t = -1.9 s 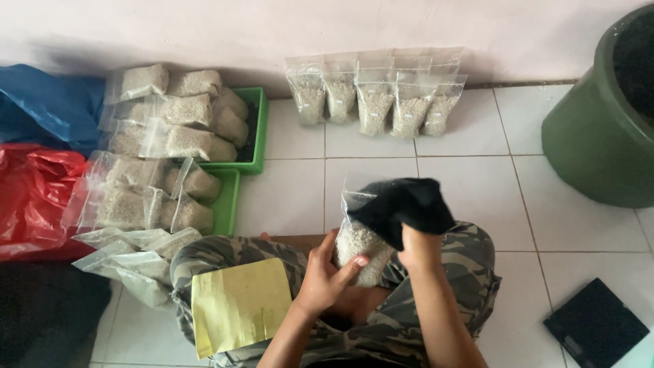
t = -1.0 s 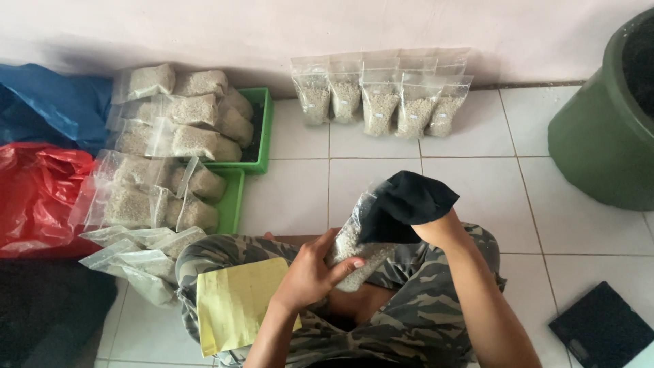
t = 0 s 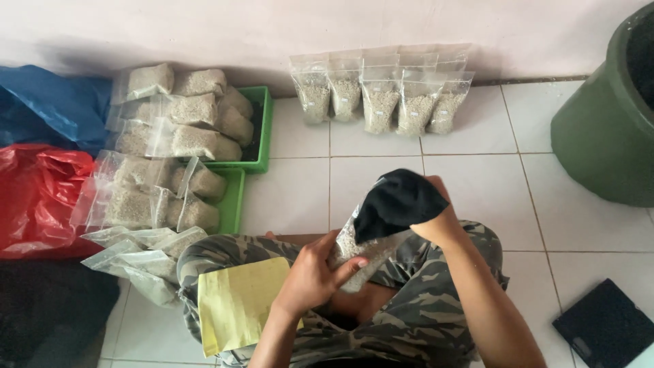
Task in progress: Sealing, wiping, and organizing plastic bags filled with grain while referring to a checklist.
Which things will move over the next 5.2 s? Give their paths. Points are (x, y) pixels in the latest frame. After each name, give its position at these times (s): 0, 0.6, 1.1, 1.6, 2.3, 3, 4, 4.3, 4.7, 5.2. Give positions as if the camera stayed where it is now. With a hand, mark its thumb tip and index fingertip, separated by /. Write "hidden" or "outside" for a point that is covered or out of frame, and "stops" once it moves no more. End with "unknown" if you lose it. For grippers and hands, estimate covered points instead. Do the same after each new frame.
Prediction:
clear zip bag of grain: (358, 248) (338, 202) (354, 190) (345, 186) (333, 192) (382, 230) (360, 256) (355, 246) (373, 240) (362, 220)
black cloth: (398, 203) (503, 216) (408, 234) (408, 259) (417, 251) (438, 214) (416, 210) (431, 186) (383, 184) (359, 208)
left hand: (365, 263)/(352, 238) (320, 214)/(315, 202) (358, 217)/(337, 186) (335, 223)/(326, 181) (325, 232)/(316, 200) (384, 274)/(370, 241) (356, 277)/(349, 257) (331, 268)/(337, 243) (335, 261)/(351, 234) (330, 239)/(342, 224)
right hand: (430, 242)/(426, 232) (429, 242)/(428, 234) (403, 240)/(405, 231) (396, 256)/(404, 241) (377, 252)/(405, 241) (407, 225)/(420, 211) (420, 212)/(420, 199) (422, 212)/(418, 200) (405, 210)/(392, 196) (402, 210)/(381, 201)

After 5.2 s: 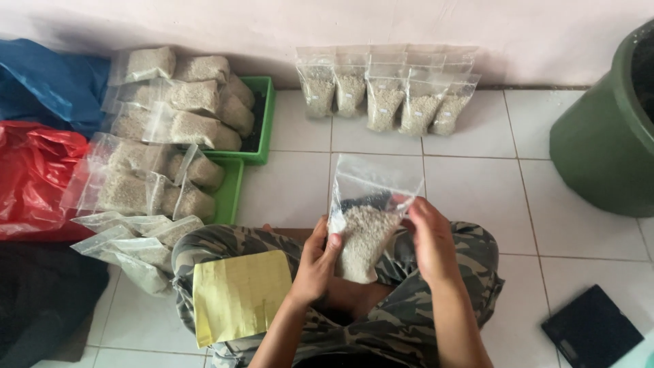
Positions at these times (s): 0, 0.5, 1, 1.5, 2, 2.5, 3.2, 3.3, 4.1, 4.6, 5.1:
clear zip bag of grain: (371, 217) (408, 210) (410, 206) (411, 204) (401, 210) (392, 219) (411, 224) (423, 212) (399, 167) (383, 183) (357, 190)
black cloth: (368, 204) (347, 221) (317, 194) (338, 209) (330, 211) (348, 218) (350, 224) (369, 238) (361, 227) (319, 239) (324, 258)
left hand: (339, 234)/(350, 219) (346, 227)/(342, 201) (313, 195)/(305, 167) (329, 226)/(309, 185) (373, 233)/(345, 205) (382, 232)/(358, 209) (352, 219)/(357, 211) (367, 228)/(372, 218) (386, 221)/(386, 218) (303, 226)/(309, 216) (308, 256)/(315, 263)
right hand: (411, 208)/(391, 198) (445, 201)/(435, 210) (437, 190)/(422, 194) (451, 182)/(435, 196) (445, 187)/(434, 206) (413, 204)/(402, 209) (452, 200)/(435, 212) (471, 185)/(447, 204) (441, 178)/(423, 178) (409, 159)/(398, 171) (373, 169)/(368, 174)

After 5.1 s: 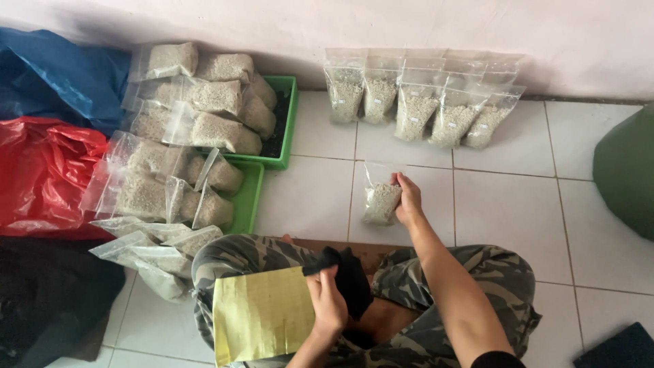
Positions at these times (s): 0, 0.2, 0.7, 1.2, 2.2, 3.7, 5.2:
black cloth: (347, 276) (345, 273) (379, 240) (478, 222) (467, 208) stops
yellow-backed label sheet: (263, 315) (263, 315) (263, 315) (263, 315) (263, 302) (253, 300) (268, 292)
left hand: (330, 271)/(336, 278) (337, 267)/(349, 262) (403, 266)/(401, 240) (403, 300)/(400, 272) (225, 306)/(217, 303) (298, 303)/(296, 296) (325, 304)/(318, 299)
right hand: (400, 174)/(395, 179) (397, 172)/(396, 171) (420, 225)/(383, 218) (492, 211)/(504, 198) (282, 304)/(276, 300) (316, 304)/(318, 288) (324, 305)/(322, 296)

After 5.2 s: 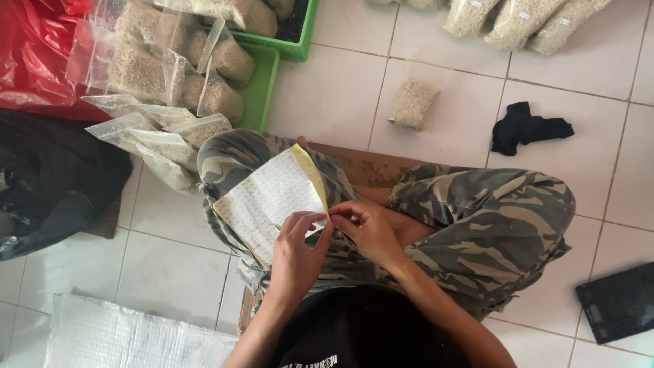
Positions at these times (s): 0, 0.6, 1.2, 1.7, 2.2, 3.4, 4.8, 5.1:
yellow-backed label sheet: (270, 202) (268, 202) (269, 200) (270, 198) (274, 198) (275, 198) (273, 197) (274, 190)
left hand: (333, 223)/(325, 217) (324, 219)/(325, 220) (319, 216)/(322, 225) (322, 217)/(320, 222) (320, 215)/(321, 221) (324, 217)/(327, 224) (322, 217)/(323, 222) (319, 214)/(323, 218)
right hand: (330, 221)/(328, 211) (331, 222)/(328, 217) (327, 226)/(322, 222) (326, 228)/(324, 222) (327, 226)/(325, 226) (327, 231)/(329, 230) (326, 231)/(328, 226) (328, 226)/(326, 214)

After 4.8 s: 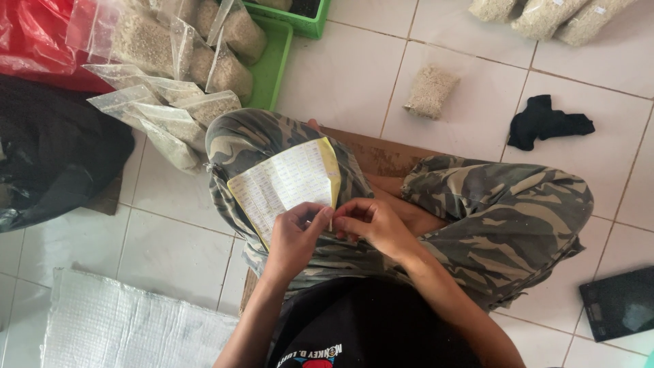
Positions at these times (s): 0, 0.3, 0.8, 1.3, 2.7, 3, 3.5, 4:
yellow-backed label sheet: (284, 188) (287, 180) (304, 179) (302, 174) (315, 171) stops
left hand: (331, 209)/(332, 214) (329, 207)/(332, 210) (335, 213)/(339, 214) (337, 212)/(341, 212) (339, 217)/(344, 217) (342, 220)/(347, 222) stops
right hand: (334, 224)/(336, 218) (337, 219)/(334, 206) (350, 223)/(352, 214) (344, 220)/(344, 214) (349, 224)/(348, 217) (343, 228)/(350, 220) (347, 232)/(351, 225) (347, 230)/(350, 217)

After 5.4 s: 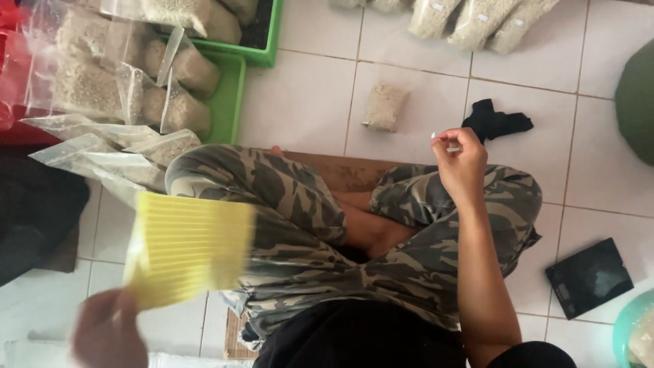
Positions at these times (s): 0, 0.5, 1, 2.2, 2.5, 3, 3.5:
yellow-backed label sheet: (190, 248) (252, 230) stops
small white sticker: (433, 135) (419, 118) (398, 117) (401, 105) (402, 112) stops
left hand: (129, 299)/(123, 297) (303, 257)/(295, 263) (388, 126)/(383, 122) (406, 112)/(395, 110) (403, 110)/(396, 111) (401, 117)/(398, 120) (400, 116)/(396, 120)
right hand: (435, 143)/(439, 142) (411, 120)/(416, 121) (402, 118)/(402, 122) (411, 115)/(401, 105) (410, 117)/(401, 105) (411, 110)/(399, 110) (407, 111)/(401, 118)

